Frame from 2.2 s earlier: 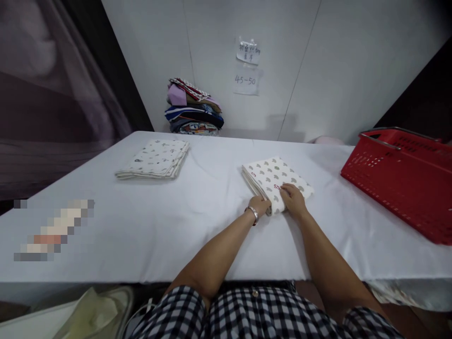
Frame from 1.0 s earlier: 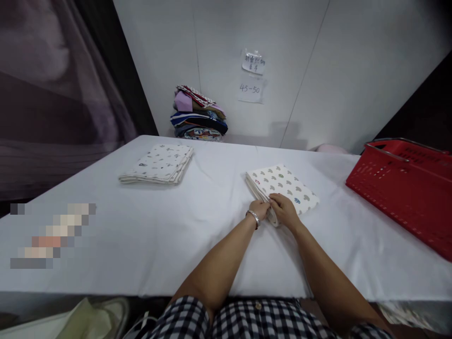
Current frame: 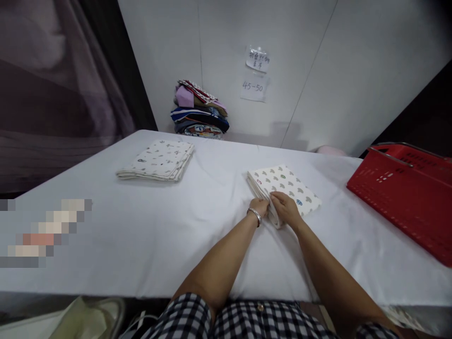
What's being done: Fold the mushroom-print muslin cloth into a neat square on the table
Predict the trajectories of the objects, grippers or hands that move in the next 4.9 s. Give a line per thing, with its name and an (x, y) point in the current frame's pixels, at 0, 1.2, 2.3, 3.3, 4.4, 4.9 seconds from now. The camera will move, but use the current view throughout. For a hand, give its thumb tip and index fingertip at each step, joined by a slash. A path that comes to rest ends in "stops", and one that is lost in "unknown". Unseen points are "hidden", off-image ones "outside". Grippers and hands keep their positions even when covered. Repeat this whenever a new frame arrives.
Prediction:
right hand: (272, 197)/(268, 195) (270, 193)/(265, 187) (260, 186)/(256, 180) (271, 191)/(269, 184) (274, 203)/(266, 198) (271, 210)/(266, 202)

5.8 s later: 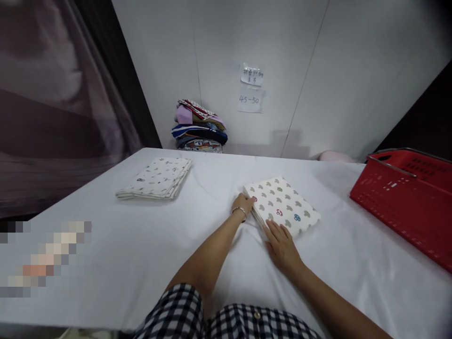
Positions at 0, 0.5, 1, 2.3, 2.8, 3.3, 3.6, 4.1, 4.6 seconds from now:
left hand: (255, 198)/(248, 198) (251, 202)/(247, 198) (258, 203)/(251, 204) (253, 205)/(250, 211) (250, 205)/(248, 212) (249, 205)/(247, 212) stops
right hand: (271, 241)/(263, 226) (296, 246)/(281, 233) (303, 230)/(299, 219) (263, 187)/(258, 189) (257, 183)/(254, 185) (255, 183)/(252, 185) (257, 187)/(251, 188) (256, 189)/(254, 192) (251, 187)/(250, 183)

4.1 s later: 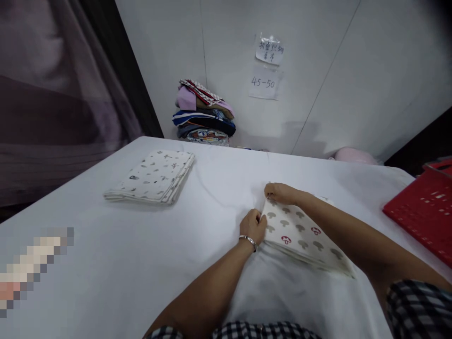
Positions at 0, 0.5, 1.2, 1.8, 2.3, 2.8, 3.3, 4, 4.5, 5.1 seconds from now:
mushroom-print muslin cloth: (299, 228) (298, 228) (298, 226) (299, 221) (303, 221) (307, 218) (308, 217) stops
left hand: (263, 217)/(261, 223) (261, 218)/(260, 221) (258, 221)/(262, 214) (258, 220)/(263, 216) (260, 218)/(263, 214) (288, 240)/(287, 232) (293, 244)/(299, 239) (288, 244)/(292, 237) (303, 248)/(307, 242) (303, 241)/(312, 236)
right hand: (271, 197)/(268, 200) (264, 193)/(262, 187) (266, 185)/(269, 185) (302, 208)/(300, 200) (344, 253)/(343, 236) (356, 248)/(349, 236) (351, 252)/(341, 239) (348, 253)/(341, 239) (346, 253)/(338, 240) (345, 257)/(342, 241)

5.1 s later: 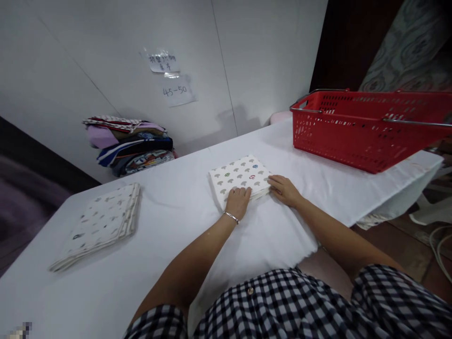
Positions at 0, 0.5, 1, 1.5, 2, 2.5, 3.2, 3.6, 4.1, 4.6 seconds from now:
left hand: (244, 197)/(250, 190) (243, 197)/(244, 194) (244, 201)/(247, 199) (248, 209)/(249, 199) (249, 207)/(247, 200) (247, 204)/(249, 199) (256, 204)/(251, 197) (255, 204)/(251, 198) (240, 210)/(238, 206) (247, 208)/(247, 207)
right hand: (273, 190)/(266, 182) (267, 192)/(262, 182) (276, 189)/(269, 184) (276, 196)/(269, 187) (275, 196)/(267, 186) (273, 193)/(264, 189) (270, 195)/(266, 191) (270, 197)/(266, 193) (272, 199)/(265, 194) (264, 189)/(254, 183)

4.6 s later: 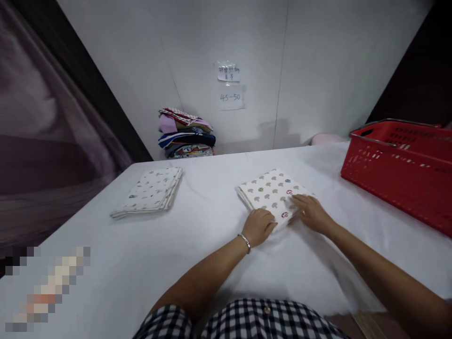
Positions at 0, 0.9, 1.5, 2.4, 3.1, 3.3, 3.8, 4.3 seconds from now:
mushroom-print muslin cloth: (274, 195) (284, 200) (284, 197) (276, 202) (283, 199) stops
left hand: (277, 224)/(276, 223) (260, 215)/(255, 215) (263, 212)/(257, 209) (264, 213)/(260, 208) (266, 214)/(262, 209) (265, 214)/(262, 209) (265, 214)/(261, 209) (271, 221)/(271, 217)
right hand: (298, 210)/(288, 200) (324, 226)/(311, 222) (272, 219)/(267, 209) unknown

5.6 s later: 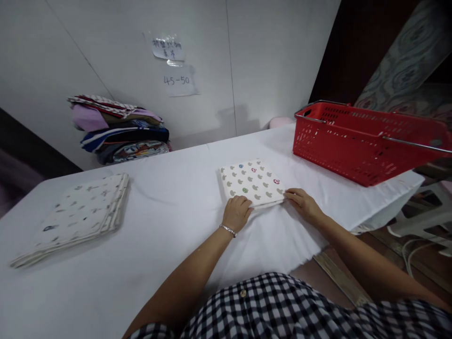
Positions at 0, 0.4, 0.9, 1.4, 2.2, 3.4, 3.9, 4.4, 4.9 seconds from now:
mushroom-print muslin cloth: (251, 183) (251, 183) (250, 184) (253, 183) (243, 185) (240, 189) stops
left hand: (251, 208)/(251, 206) (252, 209)/(250, 211) (256, 213)/(256, 206) (231, 196)/(232, 187) (209, 195)/(212, 191) (228, 197)/(223, 186) (231, 187)/(225, 179) (230, 176)/(225, 169) (217, 197)/(207, 195)
right hand: (290, 200)/(281, 194) (288, 199)/(280, 195) (277, 201)/(268, 197) (267, 210)/(258, 200) (270, 208)/(259, 203) (239, 191)/(240, 178) unknown

